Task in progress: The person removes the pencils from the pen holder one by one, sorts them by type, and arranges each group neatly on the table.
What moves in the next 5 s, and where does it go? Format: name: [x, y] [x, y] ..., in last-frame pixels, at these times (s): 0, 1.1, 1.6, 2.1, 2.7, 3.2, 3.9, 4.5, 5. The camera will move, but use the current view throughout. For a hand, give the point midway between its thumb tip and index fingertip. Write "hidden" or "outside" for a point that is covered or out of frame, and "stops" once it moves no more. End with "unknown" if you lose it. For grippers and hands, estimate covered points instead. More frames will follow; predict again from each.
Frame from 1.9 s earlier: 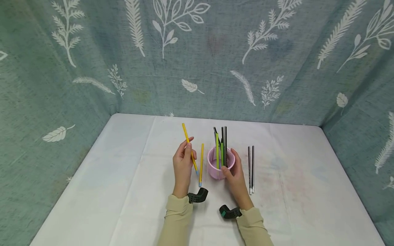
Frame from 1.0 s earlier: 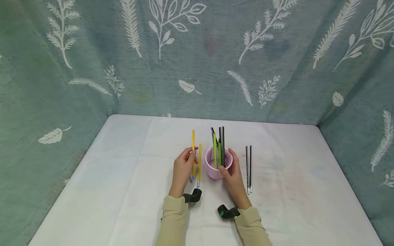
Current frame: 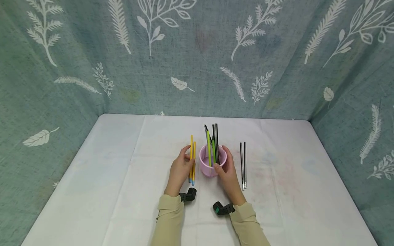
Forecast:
left hand: [185, 152] [186, 156] [186, 155] [188, 150] [197, 152] [204, 157] [206, 159] [205, 157] [203, 158]
right hand: [211, 155] [211, 154] [211, 154] [211, 155] [211, 156] [214, 155] [213, 155] [210, 148] [206, 146]

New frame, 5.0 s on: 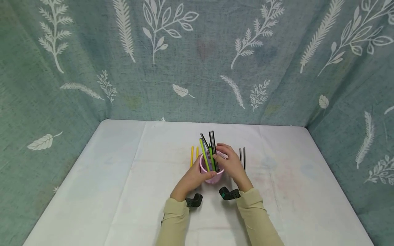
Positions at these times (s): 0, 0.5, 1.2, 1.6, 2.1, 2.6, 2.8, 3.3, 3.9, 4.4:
black and silver striped pencil: [215, 153] [221, 153] [239, 149] [244, 154] [245, 158] [247, 156] [248, 156] [256, 156] [258, 159] [259, 162]
right hand: [207, 151] [211, 149] [230, 148] [239, 149] [239, 152] [242, 151] [243, 150] [250, 151] [252, 153] [252, 154]

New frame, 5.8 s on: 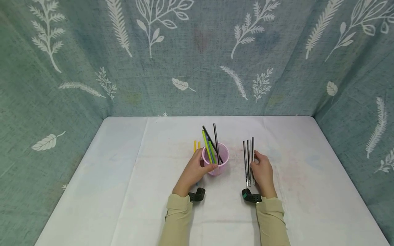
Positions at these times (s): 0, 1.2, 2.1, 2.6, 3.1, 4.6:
lime pencil with blue end: [207, 148] [207, 148] [207, 148] [207, 148] [208, 152] [188, 147]
left hand: [206, 156] [206, 156] [204, 155] [203, 151] [202, 150] [181, 143]
right hand: [246, 155] [233, 150] [213, 154] [211, 154] stops

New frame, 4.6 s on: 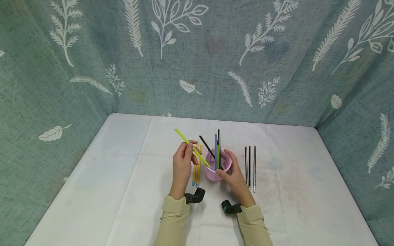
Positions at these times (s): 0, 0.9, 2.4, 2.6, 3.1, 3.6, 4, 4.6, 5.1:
lime pencil with blue end: [193, 148] [187, 158] [192, 164] stops
left hand: [187, 144] [181, 149] [187, 158] [186, 156] [185, 151] [192, 151] [202, 156] [207, 161] [208, 161]

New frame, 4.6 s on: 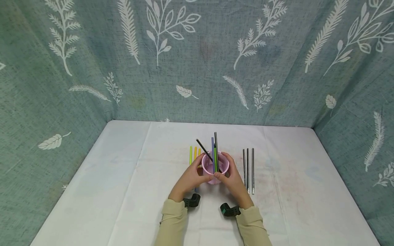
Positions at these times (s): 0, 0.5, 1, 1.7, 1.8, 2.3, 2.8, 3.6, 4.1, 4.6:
black and silver striped pencil: [217, 152] [217, 152] [217, 152] [217, 152] [217, 152] [221, 158] [229, 156] [248, 155] [267, 154] [276, 157]
right hand: [211, 162] [216, 157] [214, 157] [211, 157] [210, 158] [210, 160] [219, 156] [240, 153] [258, 152] [267, 153]

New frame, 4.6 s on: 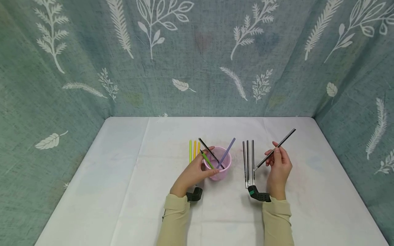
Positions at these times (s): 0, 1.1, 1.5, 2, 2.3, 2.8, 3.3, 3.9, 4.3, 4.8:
black and silver striped pencil: [275, 150] [259, 160] stops
green pencil with black tip: [208, 161] [208, 161] [208, 161] [208, 161] [208, 161] [208, 161] [208, 161] [207, 162] [205, 159] [199, 155]
left hand: [209, 159] [207, 158] [207, 158] [208, 158] [208, 158] [207, 159] [204, 155] [202, 153] [197, 153] [188, 151]
right hand: [266, 146] [253, 156] [253, 156] [251, 151] [239, 148] [218, 154] [211, 159] stops

